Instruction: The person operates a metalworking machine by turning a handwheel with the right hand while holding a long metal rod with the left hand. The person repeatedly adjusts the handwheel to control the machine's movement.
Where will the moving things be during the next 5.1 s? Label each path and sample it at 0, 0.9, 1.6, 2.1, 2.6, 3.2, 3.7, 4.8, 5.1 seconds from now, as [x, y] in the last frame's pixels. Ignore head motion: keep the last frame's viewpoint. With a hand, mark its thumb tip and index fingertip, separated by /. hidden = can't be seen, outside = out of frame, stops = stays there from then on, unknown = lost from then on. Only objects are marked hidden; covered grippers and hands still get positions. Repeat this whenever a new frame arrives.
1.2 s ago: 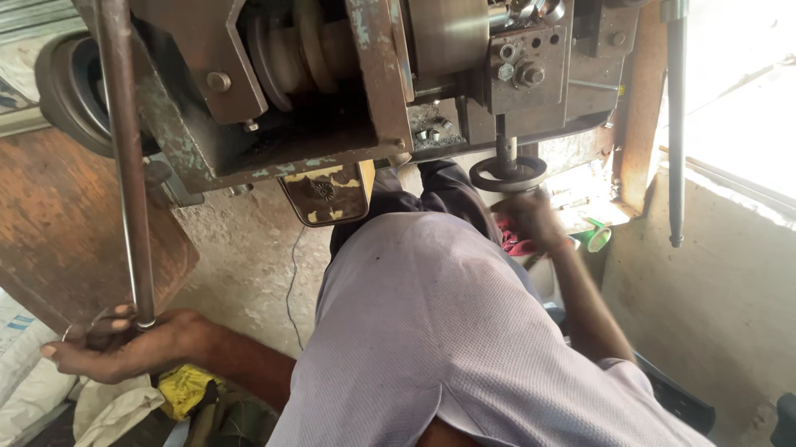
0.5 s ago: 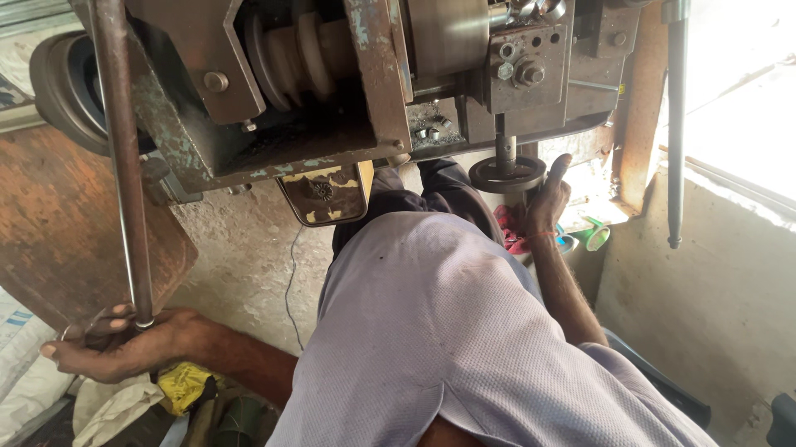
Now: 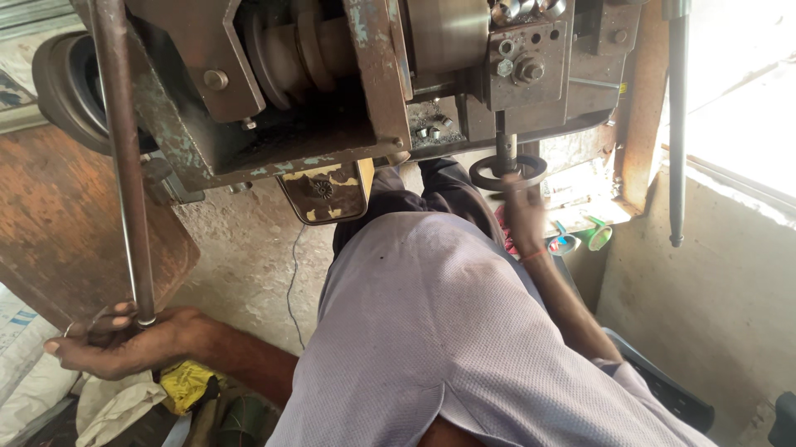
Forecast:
right hand: [513, 179]/[501, 186] [466, 188]/[469, 182] [560, 161]/[519, 171] [562, 153]/[521, 168] [527, 192]/[516, 196] [476, 186]/[475, 188] [540, 167]/[508, 180] [504, 165]/[496, 172] [470, 192]/[466, 192]

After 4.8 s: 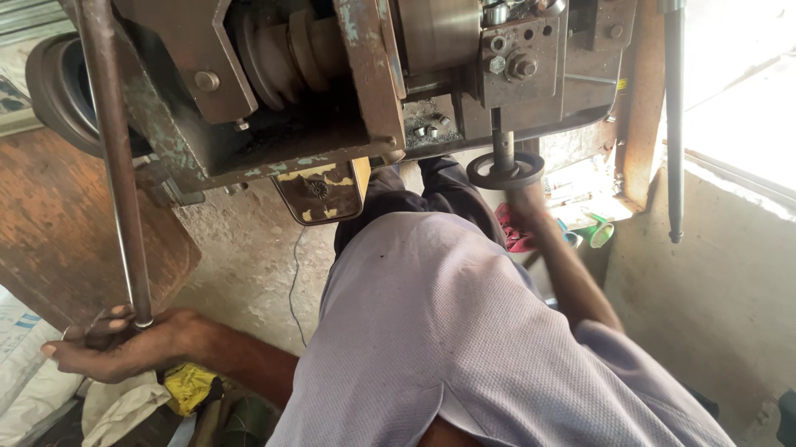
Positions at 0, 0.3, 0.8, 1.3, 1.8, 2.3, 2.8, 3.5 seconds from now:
long brown metal lever rod: [119, 161] [123, 163] [127, 164] [122, 165] [126, 166] [124, 170] [138, 168] [122, 169]
left hand: [50, 360]/[88, 331] [58, 358]/[88, 328] [56, 358]/[91, 330] [51, 361]/[93, 337] [58, 362]/[92, 330] [56, 353]/[91, 333] [82, 361]/[108, 330] [53, 362]/[86, 330]
right hand: [506, 167]/[498, 174] [473, 195]/[469, 195] [504, 212]/[498, 205] [556, 162]/[519, 167] [573, 154]/[526, 164] [499, 175]/[498, 172] [504, 180]/[499, 167] [533, 173]/[507, 192]

